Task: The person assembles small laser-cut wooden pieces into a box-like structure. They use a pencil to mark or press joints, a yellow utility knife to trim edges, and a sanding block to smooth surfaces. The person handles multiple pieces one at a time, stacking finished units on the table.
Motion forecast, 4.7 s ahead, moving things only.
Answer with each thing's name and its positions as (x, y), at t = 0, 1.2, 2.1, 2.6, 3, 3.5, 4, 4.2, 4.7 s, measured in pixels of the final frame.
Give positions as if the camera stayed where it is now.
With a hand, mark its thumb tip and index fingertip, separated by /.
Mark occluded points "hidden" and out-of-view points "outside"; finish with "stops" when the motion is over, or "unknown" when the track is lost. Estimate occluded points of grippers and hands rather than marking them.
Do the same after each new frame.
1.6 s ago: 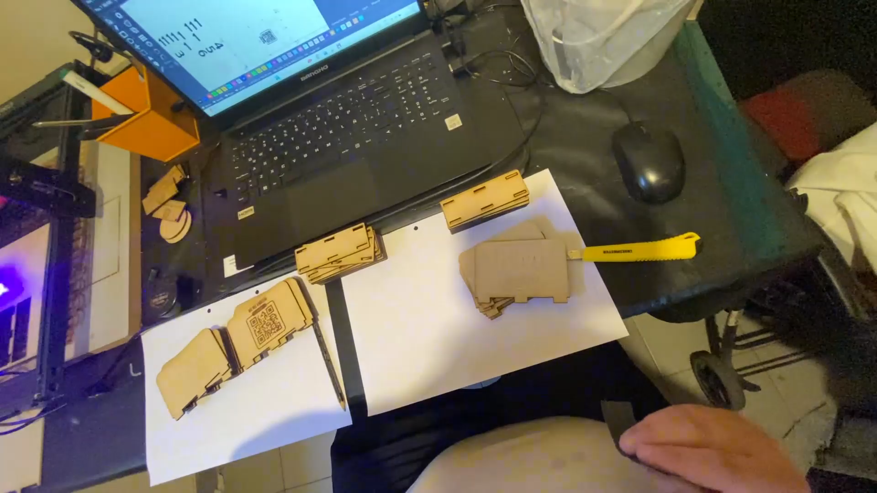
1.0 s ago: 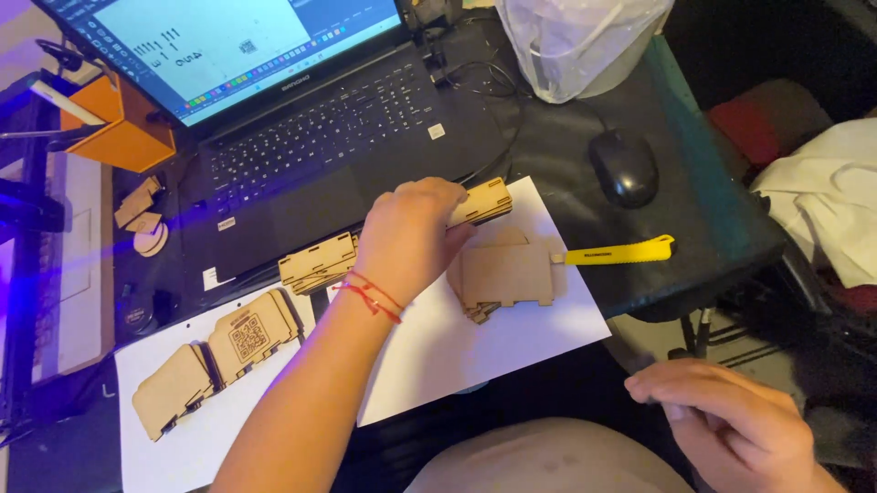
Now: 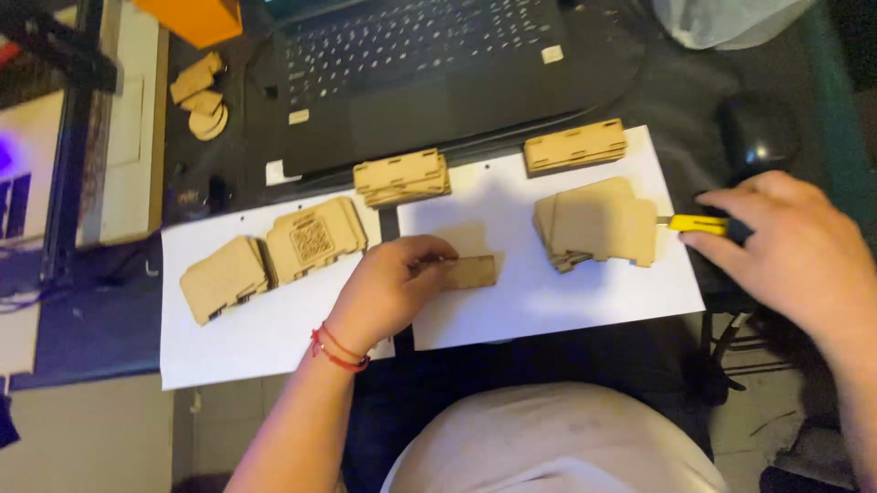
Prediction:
slotted rectangular wooden piece: (452, 274) (301, 242) (454, 274) stops
dark pencil: hidden (356, 295) (564, 285) (545, 294) (534, 297) (535, 267) stops
small dark sandpaper piece: hidden hidden (558, 339) hidden hidden hidden hidden hidden (531, 317)
left hand: (445, 266)/(457, 266) (267, 259)/(273, 235) (440, 255)/(445, 245) (446, 260)/(447, 253) stops
right hand: (689, 240)/(708, 198) (374, 323)/(373, 302) (531, 299)/(532, 282) (524, 291)/(529, 282) (516, 289)/(522, 283) (522, 269)/(528, 265) stops

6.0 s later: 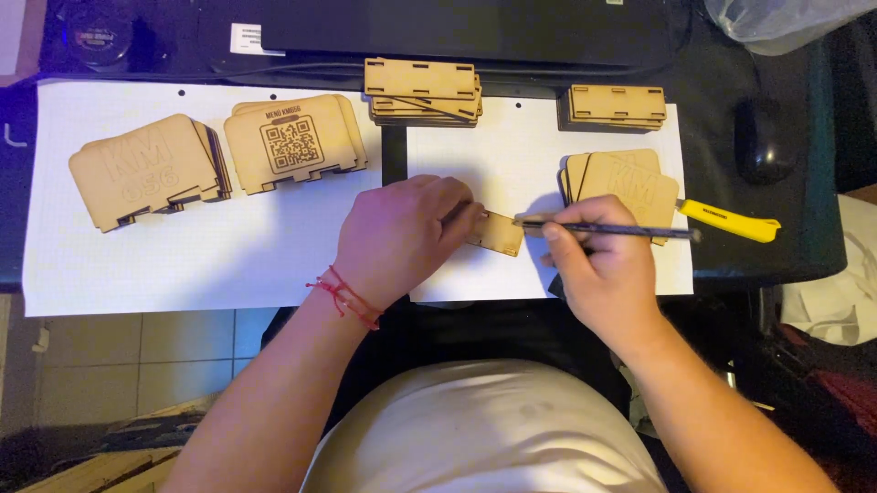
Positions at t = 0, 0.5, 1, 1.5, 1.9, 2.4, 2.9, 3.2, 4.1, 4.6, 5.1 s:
slotted rectangular wooden piece: (480, 227) (500, 217) (573, 257) (579, 240) (572, 254) (534, 237) (464, 217) (466, 231) (471, 243) (486, 233) (479, 238)
dark pencil: (608, 229) (688, 225) (844, 233) (777, 218) (768, 241) (823, 188) outside (728, 91) (686, 127) stops
yellow utility knife: (728, 220) (728, 220) (728, 220) (728, 220) (728, 220) (728, 220) (728, 220) (728, 220) (716, 220) (728, 210) (651, 225)
small dark sandpaper piece: (558, 286) (597, 292) (659, 296) hidden hidden hidden hidden hidden hidden hidden hidden
left hand: (474, 209)/(466, 205) (467, 207)/(471, 204) (539, 266)/(536, 269) (539, 237)/(539, 251) (536, 246)/(535, 261) (506, 246)/(507, 250) (451, 218)/(451, 187) (463, 250)/(473, 231) (477, 296)/(474, 181) (451, 262)/(447, 223) (443, 239)/(451, 231)
right hand: (553, 230)/(559, 224) (600, 237)/(582, 229) (676, 240)/(638, 237) (673, 239)/(630, 240) (635, 260)/(627, 252) (741, 170)/(732, 168) outside (737, 132)/(743, 145) (720, 223)/(701, 189) (714, 211)/(721, 201) unknown

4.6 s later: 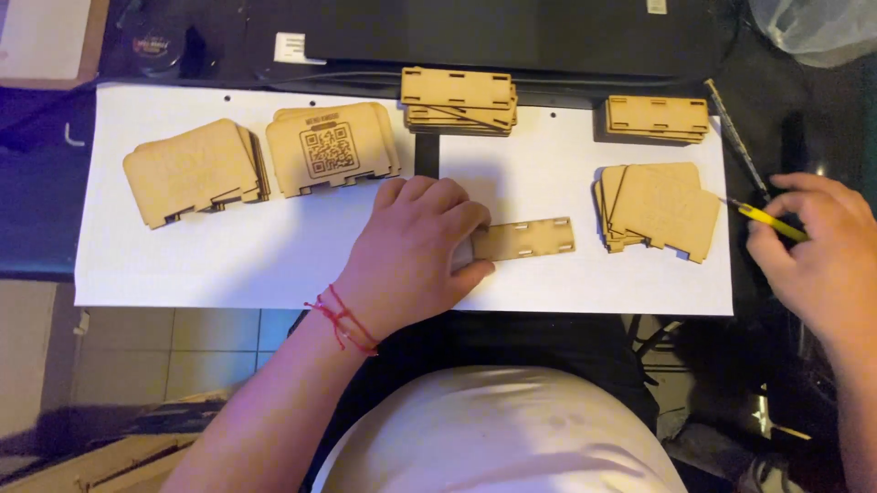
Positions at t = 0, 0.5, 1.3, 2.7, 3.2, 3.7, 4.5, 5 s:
slotted rectangular wooden piece: (521, 240) (513, 244) (504, 247) (508, 246) stops
yellow utility knife: (776, 225) (690, 237) (531, 258) hidden hidden hidden hidden hidden
left hand: (483, 267)/(481, 227) (476, 243)/(484, 236) (457, 267)/(480, 239) (470, 265)/(492, 233) (471, 265)/(491, 239) stops

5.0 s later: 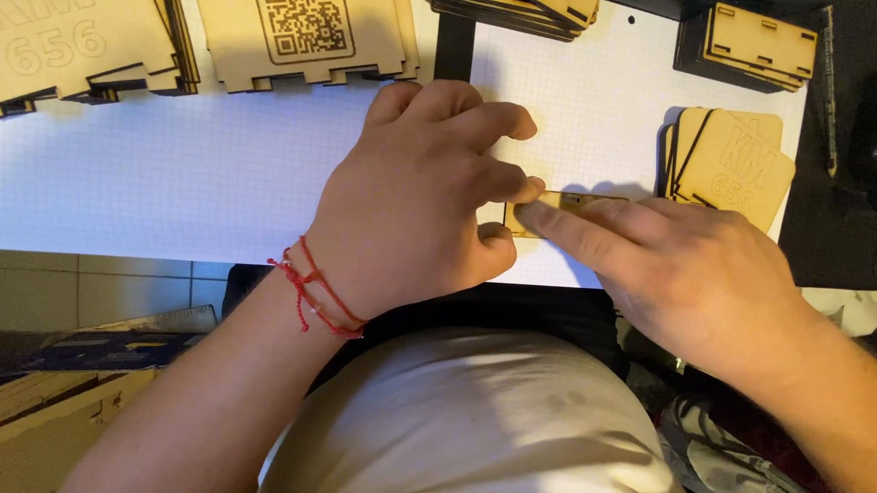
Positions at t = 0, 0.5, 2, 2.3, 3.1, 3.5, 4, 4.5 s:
yellow utility knife: hidden hidden hidden hidden (582, 233) (590, 236) (635, 271) (687, 311)
left hand: (507, 231)/(530, 203) (509, 232)/(531, 201) (505, 234)/(530, 205) (511, 232)/(528, 201) (508, 233)/(523, 205) (508, 233)/(525, 203) (506, 238)/(527, 204) (509, 240)/(512, 204)
right hand: (603, 250)/(539, 210) (599, 245)/(550, 219) (620, 249)/(547, 226) (614, 248)/(546, 226) (616, 260)/(550, 230) (632, 263)/(561, 231) (635, 274)/(555, 226) (704, 327)/(664, 259)

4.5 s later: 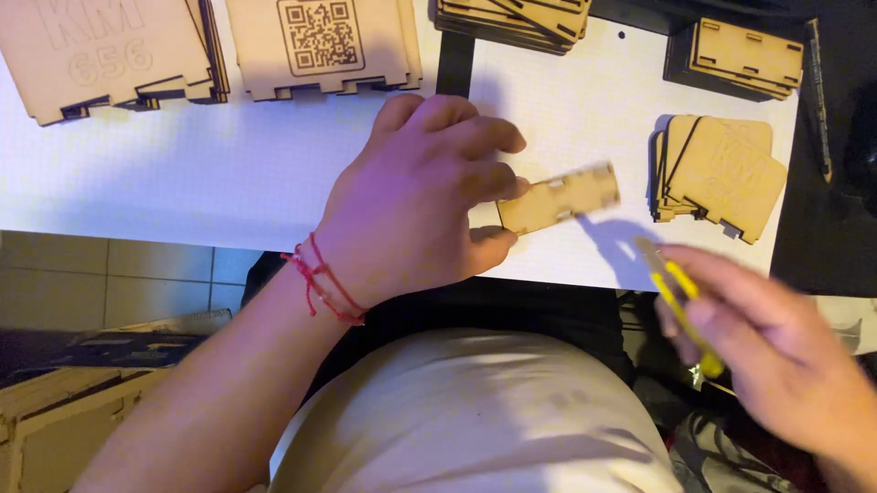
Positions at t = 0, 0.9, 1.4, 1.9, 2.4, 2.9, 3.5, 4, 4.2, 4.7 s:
slotted rectangular wooden piece: (558, 199) (587, 212) (560, 213) stops
yellow utility knife: (682, 308) (697, 283) (678, 272) (677, 305) (665, 300) (643, 288) (637, 280) (634, 278) (630, 271) (631, 271)
left hand: (508, 236)/(510, 203) (572, 243)/(597, 209) (547, 329)/(564, 249) (533, 328)/(595, 257) (545, 308)/(590, 258) (550, 298)/(590, 257) (548, 288)/(588, 258) (545, 284)/(588, 257) (541, 284)/(586, 256) (537, 284)/(587, 255)
right hand: (698, 323)/(660, 258) (716, 328)/(705, 256) (712, 321)/(691, 265) (682, 335)/(682, 280) (676, 349)/(669, 270) (672, 342)/(654, 273) (680, 340)/(651, 273) (685, 351)/(649, 268) (695, 361)/(647, 264) (701, 353)/(651, 268)

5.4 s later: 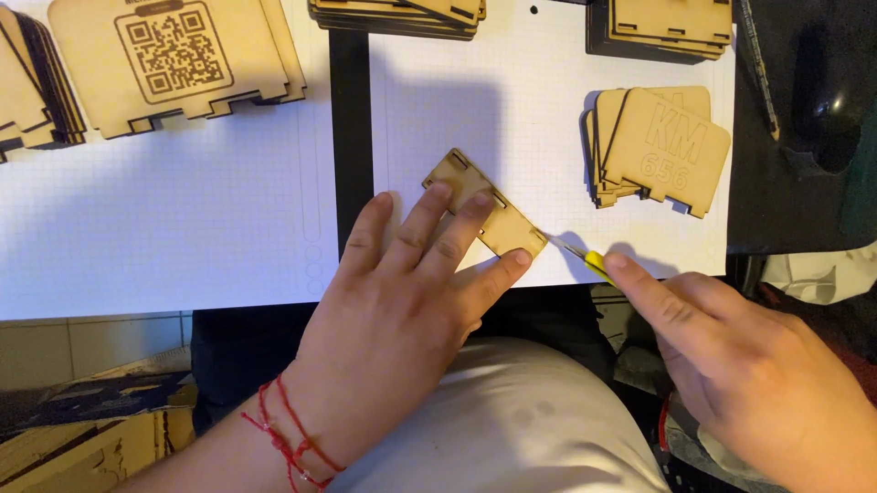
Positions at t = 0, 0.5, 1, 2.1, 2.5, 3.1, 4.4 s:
slotted rectangular wooden piece: (485, 210) (485, 209) (485, 209) (486, 210) (486, 211) (489, 209) (506, 232)
dark pencil: (759, 62) (759, 62) (759, 62) (759, 62) (759, 62) (759, 62) (773, 46)
yellow utility knife: (600, 266) (583, 262) (581, 262) (581, 262) (590, 270) (588, 269) (799, 199)
left hand: (474, 298)/(520, 258) (486, 306)/(523, 259) (485, 305)/(524, 255) (481, 292)/(522, 258) (471, 291)/(521, 257) (479, 310)/(525, 256) (508, 257)/(505, 208)
right hand: (671, 339)/(618, 260) (650, 333)/(597, 253) (650, 334)/(595, 252) (659, 342)/(599, 256) (663, 349)/(603, 264) (659, 356)/(606, 264) (782, 96)/(771, 89)

